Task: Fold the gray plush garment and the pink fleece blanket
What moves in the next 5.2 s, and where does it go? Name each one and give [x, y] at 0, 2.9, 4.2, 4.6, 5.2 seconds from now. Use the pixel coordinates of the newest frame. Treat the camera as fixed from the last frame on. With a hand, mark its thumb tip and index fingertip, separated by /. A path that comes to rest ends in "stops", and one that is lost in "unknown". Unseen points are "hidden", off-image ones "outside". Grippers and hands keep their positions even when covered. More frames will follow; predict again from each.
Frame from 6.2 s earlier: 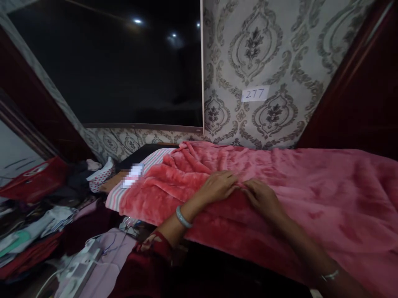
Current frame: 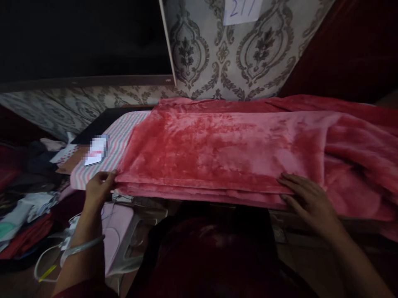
pink fleece blanket: [261, 153] [245, 155] [251, 144] [243, 148] [251, 150]

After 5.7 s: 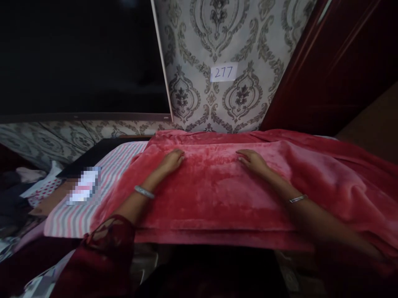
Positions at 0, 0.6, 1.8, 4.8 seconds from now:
pink fleece blanket: [255, 186] [249, 188] [253, 182] [219, 172]
left hand: [181, 157]/[184, 156] [193, 147]/[192, 149] [208, 179]/[210, 165] unknown
right hand: [239, 157]/[234, 153] [229, 146]/[227, 147] [227, 176]/[223, 164] [187, 164]/[185, 158]

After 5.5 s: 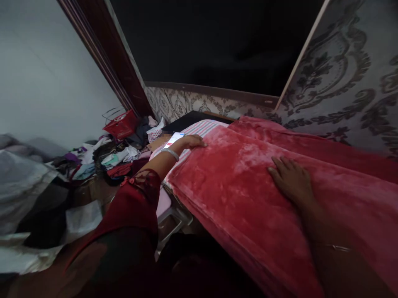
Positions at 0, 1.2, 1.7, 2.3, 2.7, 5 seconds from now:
pink fleece blanket: [292, 207] [296, 211] [272, 195] [259, 186] [267, 194] [392, 281]
left hand: [208, 146]/[203, 146] [187, 163]/[178, 166] [184, 164]/[183, 160] [184, 163]/[184, 160] [184, 162]/[184, 159] [178, 156]/[176, 152]
right hand: [271, 166]/[272, 159] [266, 163]/[268, 155] [220, 139]/[220, 132] [224, 126]/[225, 128] [225, 135]/[226, 127] [384, 289]/[377, 261]

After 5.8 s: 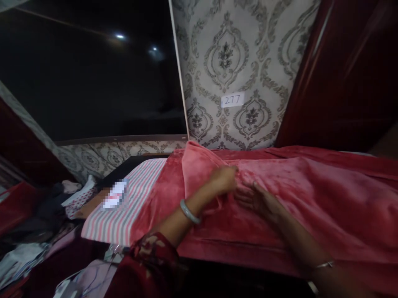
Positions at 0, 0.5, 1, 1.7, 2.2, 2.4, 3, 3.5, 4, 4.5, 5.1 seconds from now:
pink fleece blanket: [286, 199] [298, 203] [295, 205] [305, 210] [304, 208] [303, 205] [294, 199] [277, 195] [252, 188] [199, 193] [217, 196]
left hand: [230, 182]/[236, 174] [219, 161]/[222, 162] unknown
right hand: [251, 180]/[236, 183] [243, 197]/[241, 183] [245, 203]/[243, 187] [269, 213]/[267, 196] [273, 216]/[270, 197] [279, 213]/[276, 193] [263, 205]/[252, 196] [220, 164]/[214, 152] [220, 164]/[218, 163] [180, 140]/[181, 137] [190, 159]/[189, 154]

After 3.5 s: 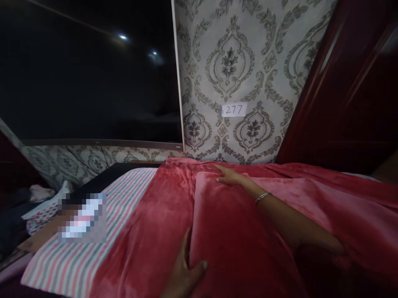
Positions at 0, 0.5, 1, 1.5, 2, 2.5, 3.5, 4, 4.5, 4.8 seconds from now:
pink fleece blanket: [292, 232] [260, 219] [193, 226] [216, 228] [240, 242] [239, 238] [256, 232] [252, 232] [233, 223] [239, 216]
left hand: [206, 259]/[191, 226] [211, 269]/[191, 224] [102, 232]/[105, 202] [112, 246]/[111, 224] [173, 269]/[180, 245] [166, 260]/[176, 247] [174, 180]/[173, 174] unknown
right hand: [218, 181]/[212, 166] [219, 181]/[217, 180] [174, 150]/[175, 147] [184, 172]/[184, 166] [194, 172]/[196, 177] [193, 173]/[193, 173] [180, 188]/[190, 176] [212, 222]/[210, 202] outside outside

